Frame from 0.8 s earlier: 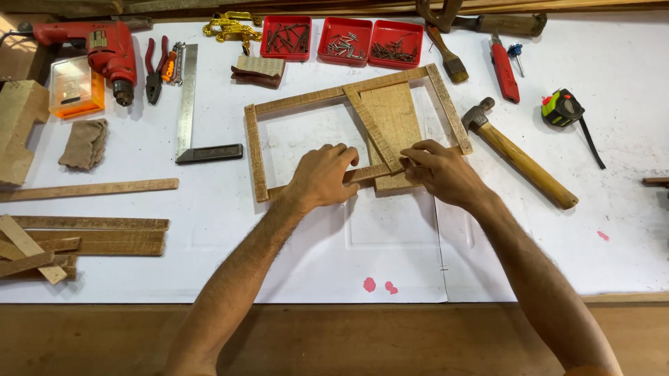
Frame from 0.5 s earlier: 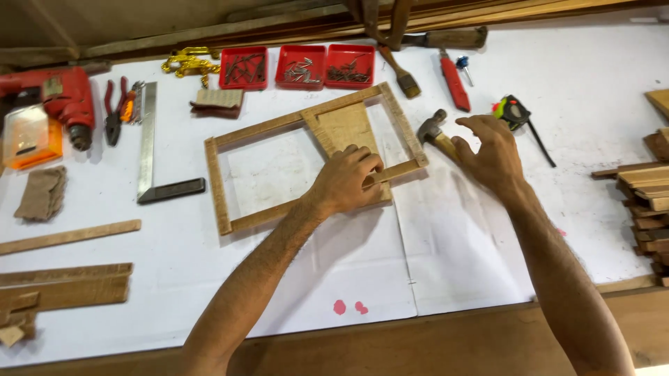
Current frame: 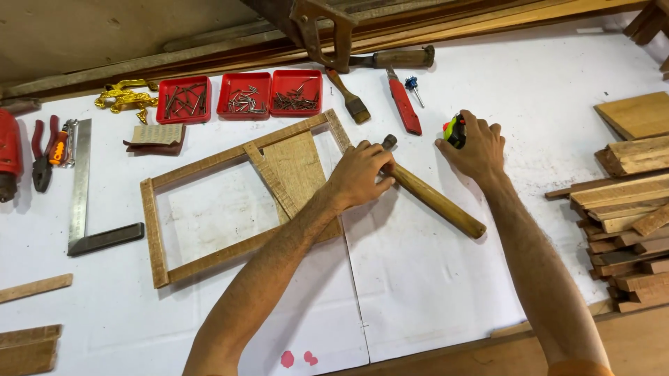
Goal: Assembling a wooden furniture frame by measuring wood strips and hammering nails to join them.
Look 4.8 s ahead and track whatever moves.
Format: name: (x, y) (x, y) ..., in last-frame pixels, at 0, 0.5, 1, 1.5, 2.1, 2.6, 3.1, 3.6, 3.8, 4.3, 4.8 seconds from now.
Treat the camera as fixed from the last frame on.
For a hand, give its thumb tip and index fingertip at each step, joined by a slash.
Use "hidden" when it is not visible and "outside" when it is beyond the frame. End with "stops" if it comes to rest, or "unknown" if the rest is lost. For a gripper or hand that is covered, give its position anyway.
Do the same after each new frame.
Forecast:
black and neon-green tape measure: (456, 131) (368, 173) (295, 215) (301, 222) (303, 232) (301, 230) (304, 228) (304, 227) stops
left hand: (392, 184)/(387, 173) (357, 173)/(353, 154) (268, 230)/(267, 226) (269, 232)/(266, 229) stops
right hand: (437, 145)/(462, 115) (367, 183)/(358, 159) (301, 223)/(300, 209) (303, 229)/(305, 214) (309, 237)/(307, 216) (295, 240)/(309, 216) (301, 230)/(310, 219) (301, 231)/(311, 219) (304, 229)/(312, 217) (311, 223)/(309, 211) (304, 230)/(294, 216)

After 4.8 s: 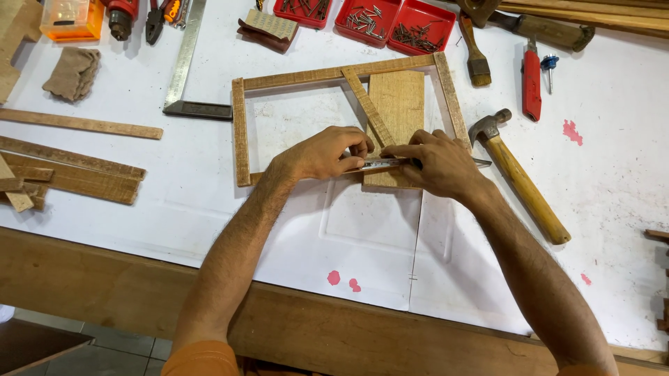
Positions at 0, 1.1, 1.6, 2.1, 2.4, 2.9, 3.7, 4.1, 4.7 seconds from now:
black and neon-green tape measure: (415, 163) (423, 164) (437, 158) (438, 159) (439, 158) (440, 159) (457, 188) (476, 209) (477, 204)
left hand: (364, 164)/(361, 159) (365, 164)/(374, 151) (363, 163)/(370, 156) (365, 166)/(362, 161) (365, 166)/(364, 161) (365, 166)/(359, 161) (376, 150)/(391, 140) (398, 176)/(393, 140) (391, 151)/(390, 133)
right hand: (395, 172)/(387, 154) (408, 184)/(411, 158) (421, 169)/(418, 153) (423, 167)/(419, 153) (423, 162)/(420, 151) (421, 161)/(420, 153) (434, 174)/(431, 165) (464, 180)/(465, 179) (473, 174)/(487, 186)

